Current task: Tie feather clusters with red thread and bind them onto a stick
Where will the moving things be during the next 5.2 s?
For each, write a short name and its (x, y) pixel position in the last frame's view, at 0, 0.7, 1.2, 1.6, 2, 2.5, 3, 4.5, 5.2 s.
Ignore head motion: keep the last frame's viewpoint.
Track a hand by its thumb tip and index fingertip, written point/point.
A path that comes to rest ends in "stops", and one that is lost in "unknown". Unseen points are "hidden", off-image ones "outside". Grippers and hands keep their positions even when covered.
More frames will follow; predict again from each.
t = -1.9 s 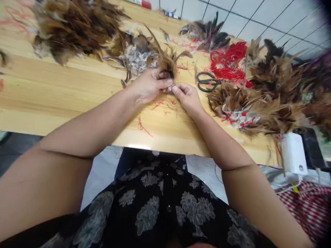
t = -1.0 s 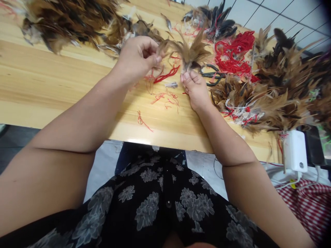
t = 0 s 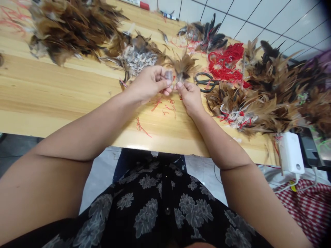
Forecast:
brown feather cluster: (183, 69) (174, 71) (169, 73) (161, 64) (166, 67) (168, 68) (165, 74) (173, 66) (194, 60)
left hand: (178, 83)/(167, 80) (178, 88)/(169, 85) (181, 89)/(169, 88) (175, 72)/(164, 79) (179, 79)/(168, 82) (173, 83)/(165, 86) (177, 89)/(170, 87) (175, 35)/(178, 33) (177, 56)/(171, 55)
right hand: (172, 76)/(173, 90) (164, 82)/(173, 95) (158, 86)/(168, 97) (163, 87)/(169, 94) (160, 86)/(168, 94) (164, 87)/(166, 90) (158, 90)/(164, 94) (170, 79)/(175, 88) (180, 73)/(187, 77)

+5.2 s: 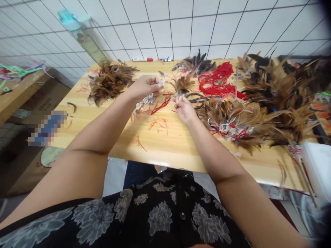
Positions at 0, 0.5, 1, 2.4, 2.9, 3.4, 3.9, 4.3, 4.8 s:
brown feather cluster: (182, 86) (178, 88) (176, 91) (176, 90) (175, 93) (170, 93) stops
left hand: (166, 87)/(160, 88) (164, 102)/(160, 104) (169, 107)/(163, 108) (169, 107)/(164, 108) (161, 67)/(161, 65) (178, 69)/(175, 71) (177, 70)/(179, 71) (185, 75)/(182, 78) unknown
right hand: (173, 97)/(178, 99) (169, 96)/(178, 103) (173, 98)/(176, 104) (175, 97)/(177, 102) (174, 102)/(177, 106) (170, 102)/(172, 108) stops

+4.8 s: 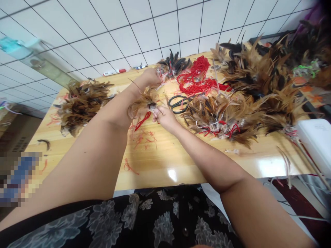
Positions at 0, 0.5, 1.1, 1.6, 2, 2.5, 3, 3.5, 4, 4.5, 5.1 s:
brown feather cluster: (148, 101) (152, 95) (154, 93) (156, 92) (149, 98) (159, 92) (144, 125) (153, 95) (146, 134) (152, 96) (153, 96)
short white string: hidden (145, 76) (140, 90) (145, 106) (144, 109) (150, 112) (151, 112) (157, 113) (151, 120) (155, 112) hidden

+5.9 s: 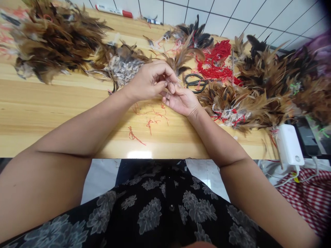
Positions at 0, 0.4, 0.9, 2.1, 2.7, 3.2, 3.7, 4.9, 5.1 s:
brown feather cluster: (177, 63) (177, 62) (176, 62) (175, 64) (176, 66) (175, 66) (176, 64) (180, 71) (176, 71)

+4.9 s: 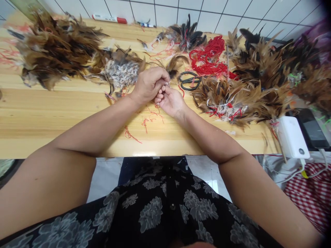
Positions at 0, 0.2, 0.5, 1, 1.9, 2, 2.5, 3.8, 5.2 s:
brown feather cluster: (173, 69) (169, 69) (162, 72) (164, 78) (163, 76) (163, 76) (164, 80) (162, 78) (164, 84)
short white string: (167, 83) (166, 82) (162, 79) (164, 86) (165, 85) (165, 85) (162, 85) stops
left hand: (166, 80)/(166, 85) (168, 79)/(164, 81) (167, 73)/(156, 76) (166, 83)/(161, 83) (154, 83)/(156, 84) (153, 85)/(154, 86) (161, 73)/(155, 84) (162, 72)/(154, 83) (160, 64)/(151, 77)
right hand: (158, 85)/(164, 88) (159, 80)/(162, 87) (163, 76)/(168, 81) (162, 81)/(167, 84) (166, 82)/(170, 87) (165, 82)/(170, 87) (164, 92)/(164, 92) (157, 76)/(165, 94) (160, 70)/(168, 86)

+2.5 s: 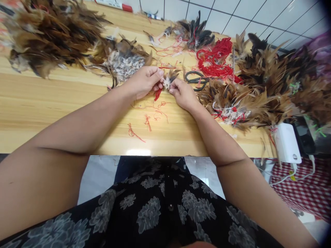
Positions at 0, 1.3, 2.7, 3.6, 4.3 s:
left hand: (168, 71)/(160, 81) (170, 69)/(161, 80) (169, 61)/(159, 74) (171, 72)/(160, 76) (170, 91)/(165, 91)
right hand: (169, 90)/(168, 90) (166, 73)/(170, 93) (168, 68)/(174, 85) (163, 85)/(171, 96) (166, 82)/(168, 90)

